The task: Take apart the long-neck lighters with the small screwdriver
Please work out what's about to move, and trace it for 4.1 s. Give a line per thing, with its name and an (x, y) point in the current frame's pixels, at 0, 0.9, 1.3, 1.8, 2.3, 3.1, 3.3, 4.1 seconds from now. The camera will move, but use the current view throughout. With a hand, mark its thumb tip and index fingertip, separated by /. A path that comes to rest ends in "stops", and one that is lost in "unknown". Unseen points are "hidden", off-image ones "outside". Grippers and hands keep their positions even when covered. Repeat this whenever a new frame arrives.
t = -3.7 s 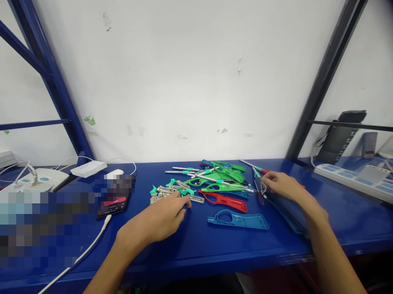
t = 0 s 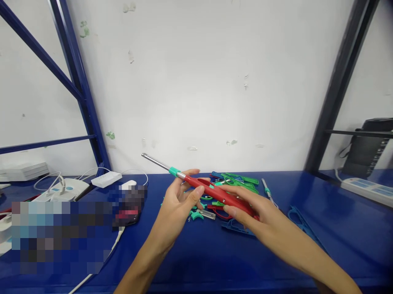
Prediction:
red long-neck lighter: (210, 191) (177, 179) (182, 181) (184, 189) (183, 188) (183, 183) (182, 183) (180, 181)
small clear-handled screwdriver: (276, 212) (276, 212) (277, 212) (277, 212) (295, 195) (261, 198) (253, 196) (252, 197)
left hand: (207, 183)/(199, 171) (183, 168)/(186, 166) (187, 172)/(189, 170) (187, 173)/(191, 174) (186, 173)/(189, 173) (184, 171)/(183, 170) stops
right hand: (225, 205)/(216, 188) (281, 196)/(289, 207) (267, 210)/(285, 226) (285, 214)/(293, 228) (307, 189)/(309, 194) (292, 186)/(292, 180) (283, 188)/(284, 181) (282, 190)/(282, 181)

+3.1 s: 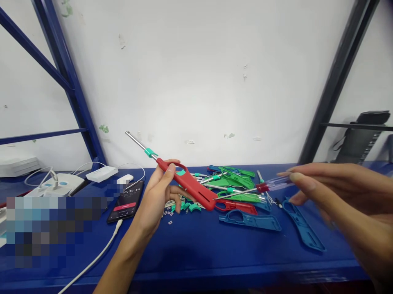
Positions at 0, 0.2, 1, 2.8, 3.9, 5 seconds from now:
red long-neck lighter: (179, 176) (178, 176) (176, 174) (188, 184) (191, 183) (193, 182)
small clear-handled screwdriver: (258, 189) (250, 187) (249, 188) hidden (255, 198) (252, 186)
left hand: (180, 163)/(179, 163) (180, 163)/(179, 163) (177, 162)/(177, 163) (188, 170)/(188, 169) (195, 172)/(193, 171) (195, 172)/(193, 170)
right hand: (289, 176)/(288, 171) (280, 178)/(281, 172) (279, 181)/(279, 172) unknown

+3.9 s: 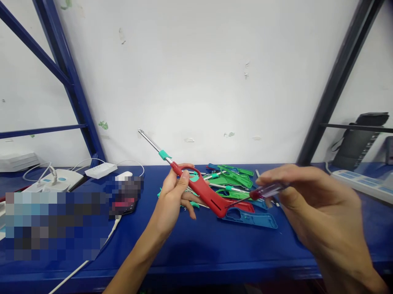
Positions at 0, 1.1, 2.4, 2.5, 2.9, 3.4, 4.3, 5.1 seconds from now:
small clear-handled screwdriver: (254, 195) (251, 183) (243, 182) (246, 180) (247, 179) (251, 184) stops
left hand: (195, 169)/(193, 168) (195, 169)/(193, 167) (191, 168)/(188, 165) (192, 168)/(190, 166) (194, 168)/(191, 166) (192, 168)/(190, 165) (192, 167)/(191, 166) (187, 167)/(189, 166)
right hand: (270, 187)/(272, 179) (260, 178)/(259, 169) (252, 180)/(249, 161) (250, 180)/(251, 161) (256, 178)/(255, 156) (261, 178)/(265, 170) (264, 176)/(273, 174) (263, 183)/(278, 174)

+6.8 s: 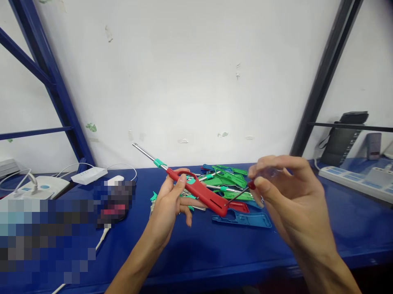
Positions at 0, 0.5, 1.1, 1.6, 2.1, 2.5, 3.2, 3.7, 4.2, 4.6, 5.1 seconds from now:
red long-neck lighter: (189, 183) (189, 183) (183, 181) (180, 183) (172, 183) (146, 174) (161, 175) (187, 176) (186, 177) (185, 176) (183, 184)
small clear-handled screwdriver: (251, 186) (256, 184) (247, 199) (237, 201) (228, 194) hidden hidden (223, 207) (222, 208) (217, 208) (217, 214)
left hand: (188, 174)/(189, 173) (187, 174)/(189, 172) (179, 170)/(182, 170) (182, 170)/(182, 170) (174, 169)/(174, 169) (150, 159)/(151, 161) (166, 163)/(162, 165) (195, 180)/(188, 169) (191, 182)/(191, 172) (193, 183)/(189, 170) (190, 193)/(190, 180)
right hand: (256, 179)/(270, 163) (271, 172)/(284, 155) (215, 202)/(218, 204) (210, 204)/(216, 214) (211, 198)/(215, 208) (189, 191)/(191, 189) (183, 178)/(188, 193) (195, 204)/(194, 211) (193, 207)/(191, 207) (194, 205)/(190, 205) (191, 213)/(190, 222)

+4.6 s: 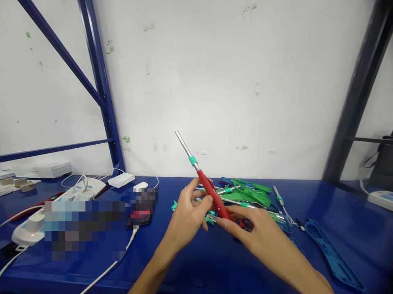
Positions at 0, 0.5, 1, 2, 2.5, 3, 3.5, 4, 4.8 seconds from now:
red long-neck lighter: (208, 187) (206, 194) (205, 201) (212, 197) (219, 196) (217, 201) (231, 194) (243, 188) (278, 176)
small clear-handled screwdriver: (240, 223) (241, 229) (234, 236) (245, 227) (250, 224) (243, 226) (255, 246) (267, 245) (307, 246)
red lighter casing half: hidden hidden hidden (206, 198) (217, 201) (214, 206) (192, 188) (194, 187) (240, 186)
teal lighter trigger: hidden hidden hidden hidden hidden hidden (229, 186) (238, 180) (274, 167)
left hand: (217, 194)/(211, 181) (213, 203)/(213, 191) (208, 202)/(209, 195) (210, 191)/(210, 190) (225, 194)/(216, 184) (221, 195)/(213, 185) (199, 178)/(190, 170) (201, 188)/(195, 180) (240, 174)/(239, 175)
right hand: (217, 217)/(212, 216) (214, 224)/(213, 233) (209, 230)/(214, 246) (218, 218)/(229, 243) (222, 216)/(215, 217) (220, 214)/(214, 215) (234, 199)/(228, 205) (246, 193)/(240, 196) (287, 184)/(272, 185)

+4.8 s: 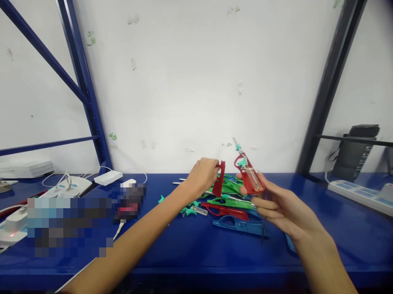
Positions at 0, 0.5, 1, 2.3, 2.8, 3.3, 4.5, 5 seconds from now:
red long-neck lighter: (247, 170) (246, 171) (201, 197) (217, 186) (202, 198) (198, 202) stops
small clear-handled screwdriver: (263, 225) (262, 225) (232, 241) (237, 235) (228, 243) (227, 244) hidden hidden
red lighter casing half: (219, 180) (210, 191) stops
teal lighter trigger: (243, 163) (242, 162) (196, 186) (190, 227) stops
left hand: (220, 170)/(219, 171) (207, 166)/(213, 165) (191, 188)/(190, 188) (193, 207)/(193, 209) (195, 188)/(195, 188) (190, 184)/(186, 195) (203, 197)/(197, 203) (202, 196)/(195, 201)
right hand: (253, 177)/(242, 178) (249, 177)/(240, 179) (207, 200)/(194, 209) (223, 189)/(213, 192) (207, 201)/(194, 209) (205, 200)/(191, 213) (199, 205)/(194, 215) (197, 210)/(193, 226)

